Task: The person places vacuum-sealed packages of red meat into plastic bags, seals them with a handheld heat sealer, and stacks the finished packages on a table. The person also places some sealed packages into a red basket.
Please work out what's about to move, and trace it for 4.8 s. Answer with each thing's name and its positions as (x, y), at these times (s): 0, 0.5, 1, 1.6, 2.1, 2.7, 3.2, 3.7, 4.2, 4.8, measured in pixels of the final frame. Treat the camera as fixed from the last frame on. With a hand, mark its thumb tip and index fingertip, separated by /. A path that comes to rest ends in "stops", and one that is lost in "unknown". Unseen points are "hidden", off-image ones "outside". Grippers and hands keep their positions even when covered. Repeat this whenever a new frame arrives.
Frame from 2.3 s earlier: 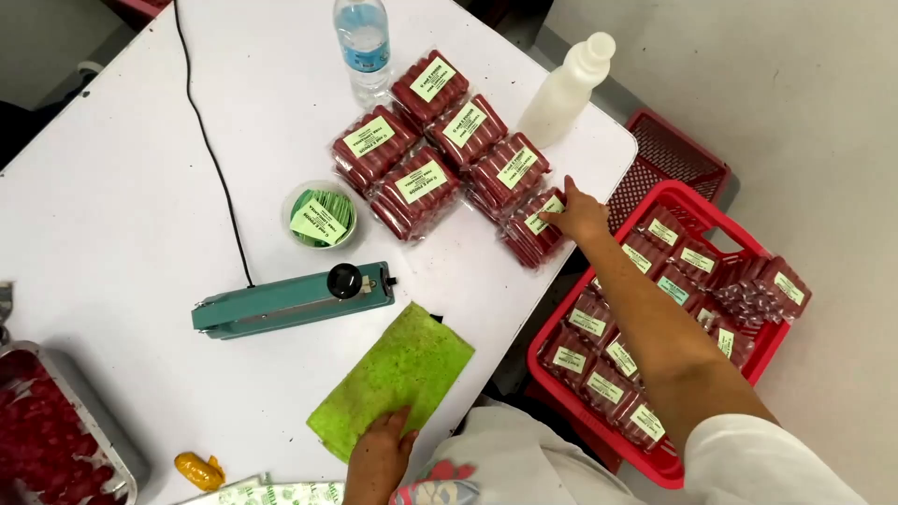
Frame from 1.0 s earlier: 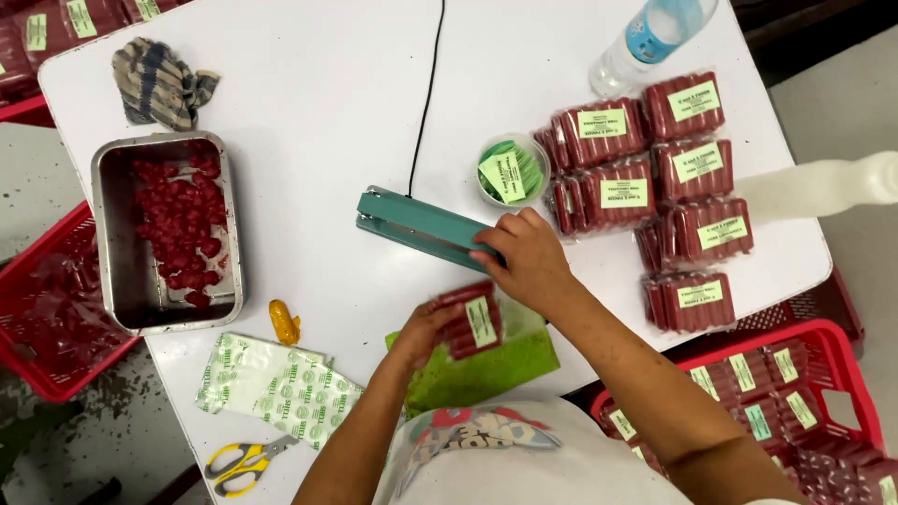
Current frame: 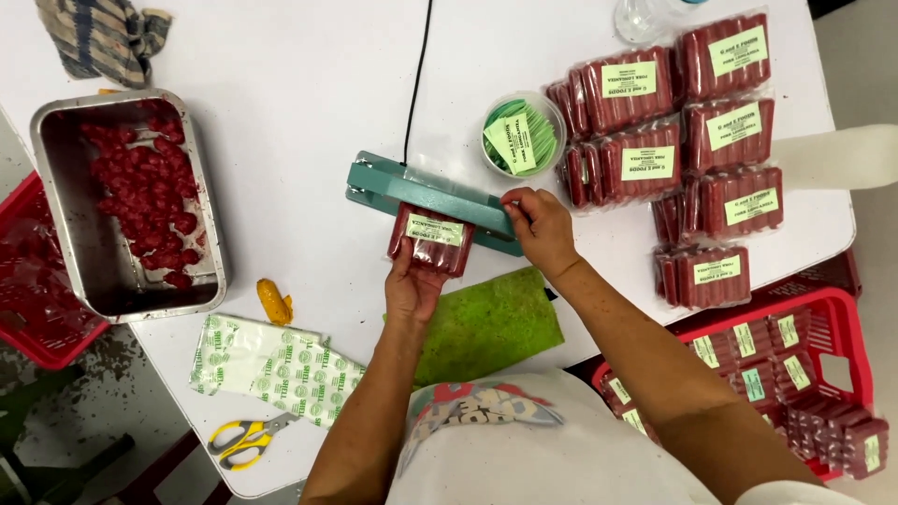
labeled pack of red sausages: (431, 238) (429, 240) (428, 240) (427, 240) (427, 238) (407, 336) (345, 276) stops
labeled pack of red sausages: (713, 276) (713, 276) (713, 276) (713, 276) (713, 276) (713, 276) (713, 277) (682, 318) (486, 353) (437, 232)
left hand: (402, 236)/(421, 229) (401, 236)/(421, 230) (400, 238)/(421, 231) (399, 237)/(420, 230) (415, 244)/(418, 233) (380, 341)/(388, 333) (348, 299)/(290, 303) (585, 382)/(578, 353) (490, 351)/(485, 334) (408, 230)/(417, 219)
right hand: (510, 203)/(507, 200) (507, 207)/(504, 205) (507, 206)/(505, 206) (507, 207)/(505, 207) (503, 211)/(503, 201) (429, 379)/(422, 311) (741, 294)/(792, 272) (706, 343)/(728, 326) (621, 290)/(631, 275) (468, 205)/(470, 198)

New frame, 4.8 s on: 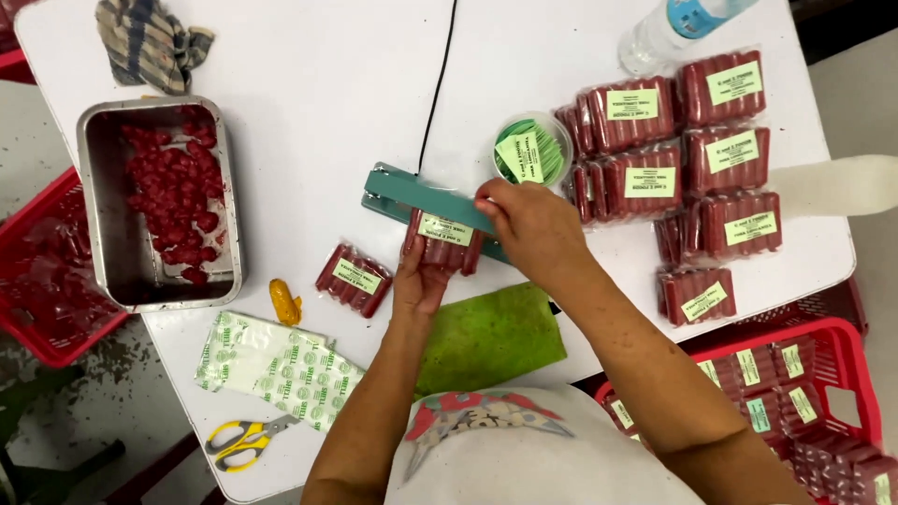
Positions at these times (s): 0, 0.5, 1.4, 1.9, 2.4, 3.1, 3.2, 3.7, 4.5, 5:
labeled pack of red sausages: (445, 238) (434, 246) (434, 246) (433, 245) (432, 244) (418, 340) (416, 352) (340, 273) (346, 279) (346, 279)
labeled pack of red sausages: (699, 296) (699, 296) (699, 296) (699, 296) (699, 296) (699, 296) (699, 296) (699, 296) (673, 319) (495, 343)
left hand: (418, 231)/(427, 222) (410, 239)/(417, 236) (407, 238)/(416, 235) (408, 238)/(416, 234) (407, 239)/(414, 235) (400, 331)/(405, 318) (393, 342)/(402, 327) (322, 263)/(310, 265) (524, 373)/(518, 345) (499, 347)/(504, 315)
right hand: (478, 204)/(479, 199) (511, 211)/(510, 217) (507, 215)/(508, 221) (506, 215)/(507, 220) (507, 214)/(506, 219) (431, 351)/(432, 297) (434, 374)/(436, 316) (574, 391)/(570, 373) (682, 320)/(703, 316) (657, 364)/(688, 317)

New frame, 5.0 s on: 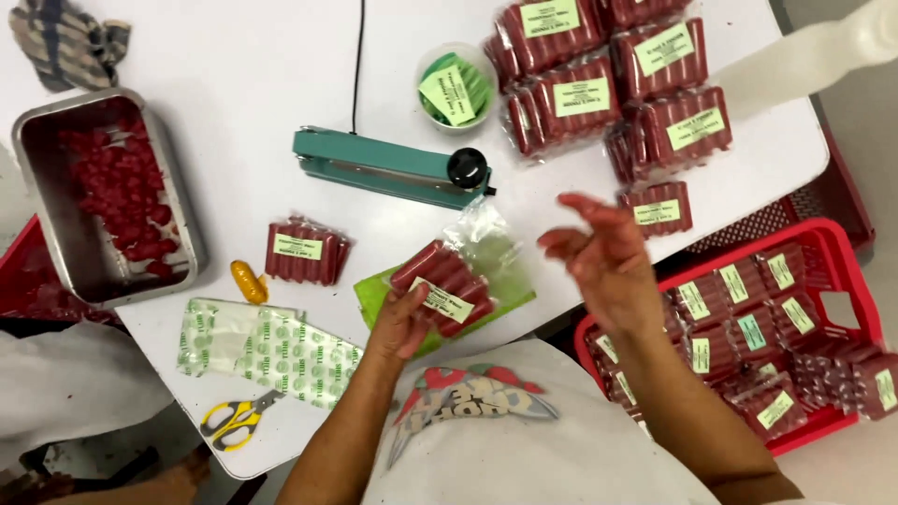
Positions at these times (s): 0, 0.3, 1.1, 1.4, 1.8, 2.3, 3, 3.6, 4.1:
labeled pack of red sausages: (443, 288) (430, 283) (402, 276) (404, 277) (407, 281) (424, 266) (386, 203) stops
teal heat sealer: (391, 168) (385, 165) (384, 162) (384, 162) (384, 162) (378, 158) (380, 161) (375, 156) (376, 155)
left hand: (430, 283)/(437, 254) (421, 272)/(423, 260) (363, 274)/(387, 241) (368, 275)/(391, 242) (372, 276)/(392, 238) (401, 250)/(411, 240) (355, 203)/(369, 195) stops
right hand: (567, 266)/(590, 213) (425, 179)/(422, 157) (486, 259)/(477, 207) (485, 275)/(473, 210) (493, 215)/(500, 178) (423, 172)/(419, 145) (438, 153)/(436, 146) stops

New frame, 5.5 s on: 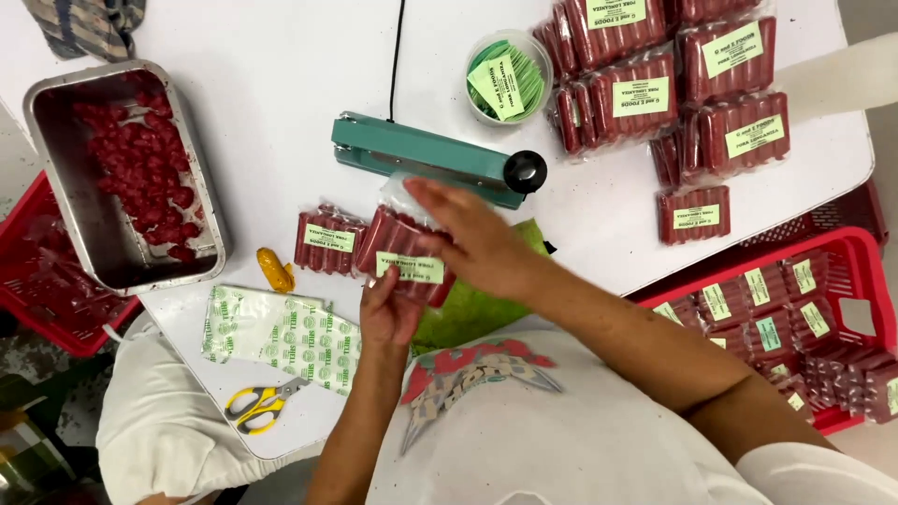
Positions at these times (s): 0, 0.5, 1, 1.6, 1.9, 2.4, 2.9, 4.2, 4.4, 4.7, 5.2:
labeled pack of red sausages: (407, 255) (333, 273) (323, 245) stops
labeled pack of red sausages: (695, 215) (695, 215) (694, 212) (544, 266) (455, 266) (454, 234) (425, 198) (421, 192) (421, 191) (440, 179) (431, 181)
teal heat sealer: (434, 160) (434, 160) (434, 160) (434, 160) (434, 160) (420, 149) (429, 155) (425, 150) (427, 155) (445, 152) (442, 128)
left hand: (392, 269)/(393, 257) (308, 263)/(288, 258) (287, 262)/(283, 274) (528, 275)/(547, 245) (451, 264)/(449, 237) (439, 215)/(442, 206) (398, 198)/(412, 193) (398, 189)/(409, 183) (392, 186)/(402, 191) (417, 191)/(419, 174) (411, 202)/(412, 189)
right hand: (415, 243)/(403, 185) (524, 307)/(514, 290) (691, 207)/(757, 184) (562, 299)/(584, 271) (576, 209)/(606, 188) (461, 172)/(459, 155) (495, 156)/(493, 148) (494, 145)/(490, 148) (491, 152)/(490, 150) (513, 148)/(509, 145) (516, 107)/(508, 111)

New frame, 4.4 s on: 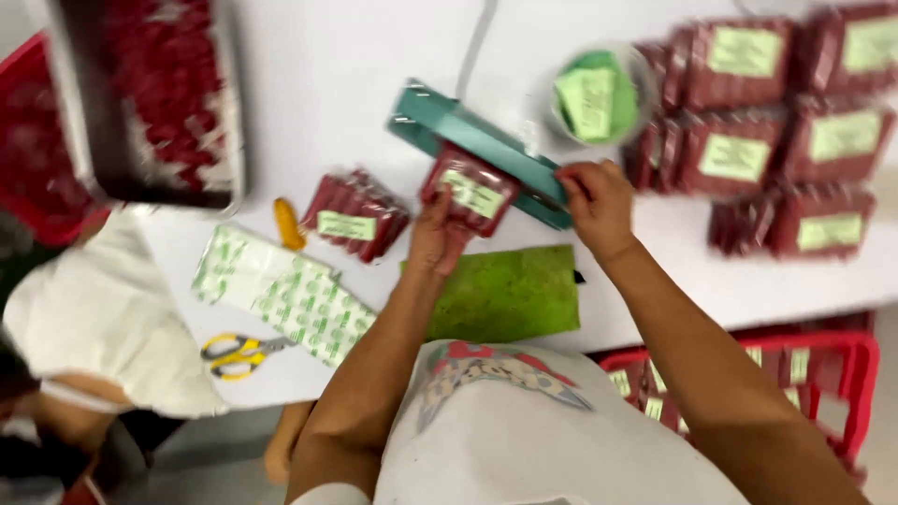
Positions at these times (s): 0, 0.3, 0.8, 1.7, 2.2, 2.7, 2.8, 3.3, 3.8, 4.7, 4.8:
labeled pack of red sausages: (470, 191) (478, 192) (472, 199) (405, 315) (338, 311) (343, 207) (345, 215) (341, 223) stops
labeled pack of red sausages: (822, 224) (822, 224) (822, 224) (822, 224) (822, 224) (822, 224) (822, 224) (828, 207) (603, 337) (476, 374) (473, 377)
teal heat sealer: (484, 153) (505, 153) (512, 125) (496, 154) stops
left hand: (445, 182)/(453, 188) (467, 191)/(470, 170) (460, 204)/(460, 186) (378, 324)/(371, 305) (329, 295)/(325, 290) (341, 202)/(296, 208) (317, 224)/(283, 220) (460, 328)/(458, 299) (562, 368)/(598, 328) (447, 402)/(465, 356) (447, 398)/(465, 356)
right hand: (560, 176)/(559, 172) (583, 177)/(579, 171) (603, 137)/(590, 136) (420, 306)/(417, 265) (421, 271)/(424, 236) (511, 329)/(506, 309) (635, 322)/(634, 306) (823, 235)/(866, 210) unknown

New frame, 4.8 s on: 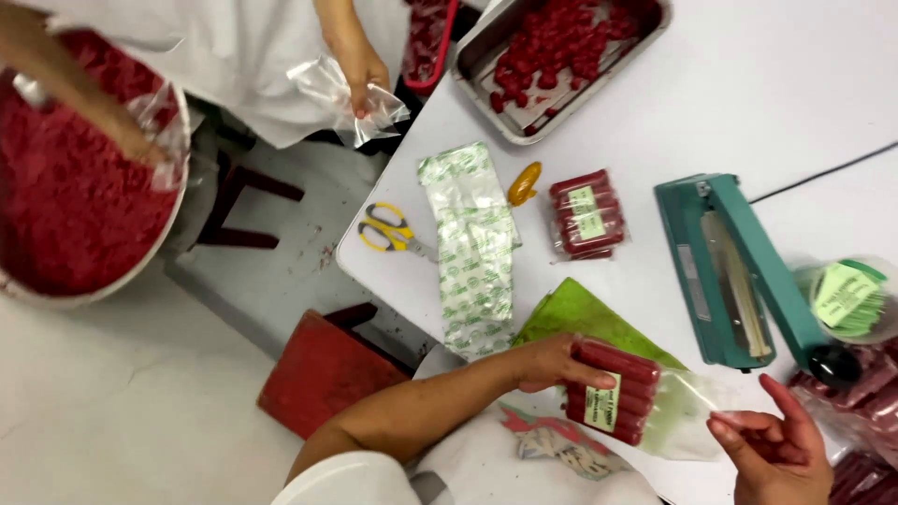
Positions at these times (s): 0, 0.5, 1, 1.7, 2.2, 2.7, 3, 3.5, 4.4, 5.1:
labeled pack of red sausages: (617, 393) (592, 380) (508, 368) (416, 334) (408, 320) (400, 317) (397, 294) (422, 296) (713, 292) (686, 268)
teal heat sealer: (737, 272) (737, 272) (737, 272) (737, 272) (737, 272) (737, 272) (737, 272) (737, 272) (746, 255) (716, 253)
empty clear plastic bag: (351, 101) (351, 101) (351, 101) (516, 199) (504, 205) (500, 200) (501, 230) (512, 229) stops
left hand: (610, 385)/(628, 372) (591, 373)/(595, 356) (512, 368)/(514, 349) (411, 329)/(426, 317) (402, 315)/(421, 302) (391, 313)/(409, 299) (383, 291)/(393, 283) (408, 284)/(419, 278) (715, 269)/(715, 275) (685, 247)/(681, 255)
right hand: (714, 422)/(767, 376) (766, 431)/(771, 405) (598, 326)/(599, 308) (491, 259)/(508, 228) (488, 264)/(488, 232) (468, 257)/(478, 221) (490, 324)/(522, 300) (502, 338)/(526, 312) (816, 306)/(828, 302) (799, 321)/(795, 317)

